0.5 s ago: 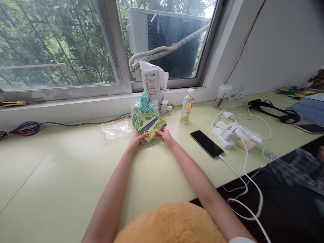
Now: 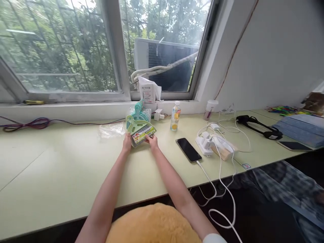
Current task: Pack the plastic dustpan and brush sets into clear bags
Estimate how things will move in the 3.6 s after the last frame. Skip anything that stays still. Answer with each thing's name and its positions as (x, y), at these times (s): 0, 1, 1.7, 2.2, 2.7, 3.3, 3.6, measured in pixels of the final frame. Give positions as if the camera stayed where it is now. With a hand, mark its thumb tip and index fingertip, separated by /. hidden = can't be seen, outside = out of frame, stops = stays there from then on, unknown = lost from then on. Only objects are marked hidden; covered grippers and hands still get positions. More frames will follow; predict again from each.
light green dustpan and brush set: (140, 130) (137, 134) (134, 134) stops
right hand: (144, 135)/(146, 134) (141, 138)/(143, 137) (139, 140)/(140, 139) stops

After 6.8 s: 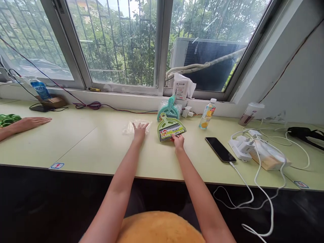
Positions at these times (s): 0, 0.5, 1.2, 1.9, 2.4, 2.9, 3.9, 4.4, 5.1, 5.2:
light green dustpan and brush set: (170, 128) (171, 128) (162, 134) (162, 133) (168, 128) (166, 127) (170, 125) (172, 123) stops
clear plastic bag: (135, 127) (142, 123) (137, 125) (145, 118) (154, 112) (163, 113) (169, 116) (170, 117) stops
left hand: (145, 131)/(149, 124) (147, 131)/(151, 127) (145, 130)/(147, 130) (148, 130)/(151, 119) (150, 122)/(143, 112) (156, 124)/(158, 125) (163, 128)/(163, 122) (166, 132)/(165, 119) (164, 127)/(166, 124) (166, 127)/(169, 126)
right hand: (172, 134)/(174, 134) (172, 134)/(175, 135) (166, 137)/(168, 136) (167, 136)/(168, 135) (170, 134)/(172, 133) unknown

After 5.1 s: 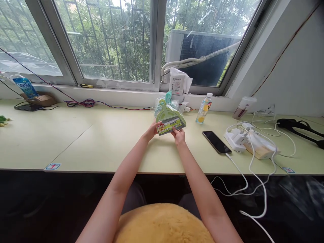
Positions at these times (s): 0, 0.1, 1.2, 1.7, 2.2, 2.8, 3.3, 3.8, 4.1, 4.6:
light green dustpan and brush set: (170, 119) (171, 119) (172, 120) (170, 120) (166, 120) (160, 122) (164, 125) (170, 122) (168, 122) (165, 122)
clear plastic bag: (168, 113) (169, 114) (171, 118) (170, 119) (165, 122) (160, 122) (164, 125) (170, 122) (167, 122) (165, 122)
left hand: (162, 123)/(164, 120) (164, 123)/(166, 121) (165, 123)/(166, 121) (165, 126)/(164, 122) (159, 126)/(161, 124) (153, 125)/(155, 125) (158, 128)/(160, 127) (161, 136)/(163, 124) (159, 126)/(158, 125) (156, 127)/(155, 125)
right hand: (171, 126)/(175, 126) (173, 126)/(176, 126) (175, 127)/(177, 126) (173, 127)/(176, 126) (171, 126)/(170, 126) (169, 127)/(169, 127) (170, 130)/(174, 124) (175, 130)/(183, 125) (173, 130)/(180, 124) (173, 130)/(176, 124)

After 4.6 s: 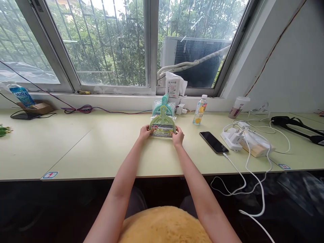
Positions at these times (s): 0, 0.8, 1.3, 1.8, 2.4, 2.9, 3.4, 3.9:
light green dustpan and brush set: (163, 125) (153, 123) (137, 125) stops
clear plastic bag: (163, 125) (153, 123) (137, 125) stops
yellow plush cushion: (163, 226) (163, 226) (163, 226) (163, 226) (163, 226) (163, 226) outside outside
left hand: (154, 130)/(153, 128) (145, 128)/(144, 127) (132, 127)/(129, 126) (151, 132)/(153, 128) (154, 132)/(156, 131) (182, 149)/(187, 153) outside (161, 195)/(146, 212)
right hand: (171, 132)/(174, 126) (167, 133)/(171, 126) (168, 136)/(166, 132) (168, 136)/(165, 133) (171, 135)/(167, 133) (172, 135)/(167, 135) outside (182, 197)/(193, 215)

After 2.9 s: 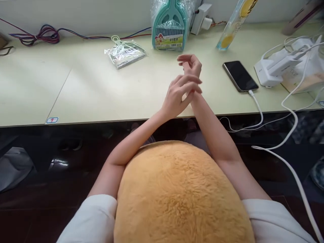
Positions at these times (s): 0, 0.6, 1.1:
yellow plush cushion: (180, 196) (184, 192) (170, 164)
left hand: (195, 83)/(199, 90) (157, 234)/(179, 197) (164, 134)/(151, 145)
right hand: (180, 66)/(172, 66) (229, 227)/(198, 181) (185, 135)/(194, 146)

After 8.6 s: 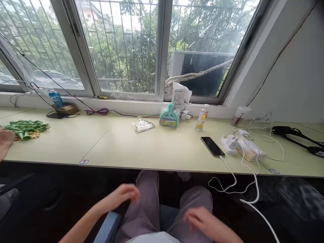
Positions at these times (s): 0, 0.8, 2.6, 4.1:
teal dustpan and brush set: (169, 117) (169, 117) (163, 132) (167, 130)
clear plastic bag: (169, 117) (169, 117) (164, 133) (118, 135)
left hand: (140, 190)/(142, 194) (150, 132)/(148, 128) (155, 127)/(156, 131) (165, 135)/(161, 130)
right hand: (181, 204)/(177, 207) (172, 128)/(177, 125) (170, 132)/(173, 129) (169, 130)/(168, 130)

